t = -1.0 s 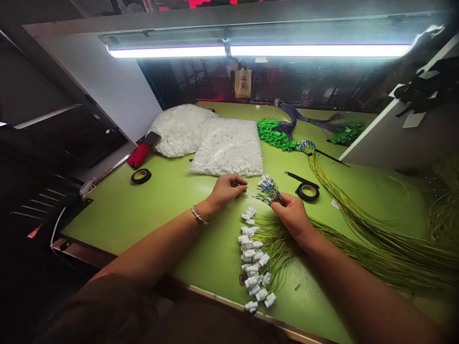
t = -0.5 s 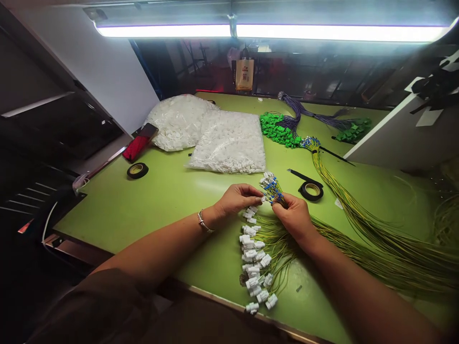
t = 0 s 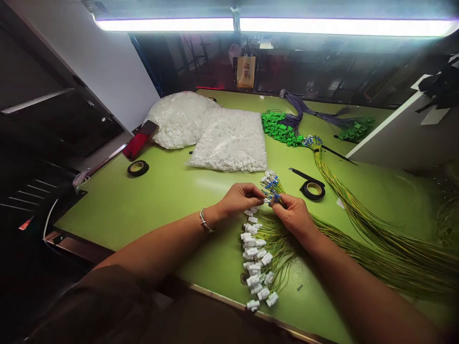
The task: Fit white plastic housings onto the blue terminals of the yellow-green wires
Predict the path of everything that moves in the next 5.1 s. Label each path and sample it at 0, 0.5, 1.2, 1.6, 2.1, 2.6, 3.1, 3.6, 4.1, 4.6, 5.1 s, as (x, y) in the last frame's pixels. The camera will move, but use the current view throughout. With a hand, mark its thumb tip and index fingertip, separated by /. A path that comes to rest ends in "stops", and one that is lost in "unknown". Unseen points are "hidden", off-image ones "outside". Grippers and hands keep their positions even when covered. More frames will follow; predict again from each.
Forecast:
white plastic housing: (266, 201) (267, 201) (257, 206) (257, 206) (257, 206) hidden hidden hidden hidden hidden hidden
white plastic housing: hidden hidden hidden (263, 175) (261, 196) (265, 201) (267, 204) (257, 206) stops
left hand: (268, 203)/(263, 198) (268, 204)/(262, 200) (254, 182)/(259, 177) (262, 181)/(264, 181) (264, 193)/(262, 194) (266, 201)/(264, 198) (268, 203)/(265, 201) (253, 208)/(255, 207) (268, 173)/(274, 176) (243, 181)/(248, 176) (249, 183)/(251, 183)
right hand: (274, 204)/(280, 211) (272, 205)/(277, 213) (277, 201)/(275, 197) (277, 200)/(280, 205) (273, 202)/(272, 206) (271, 205)/(272, 210) (267, 210)/(271, 215) (272, 198)/(274, 207) (268, 203)/(272, 213) (273, 204)/(270, 201) (274, 205)/(275, 207)

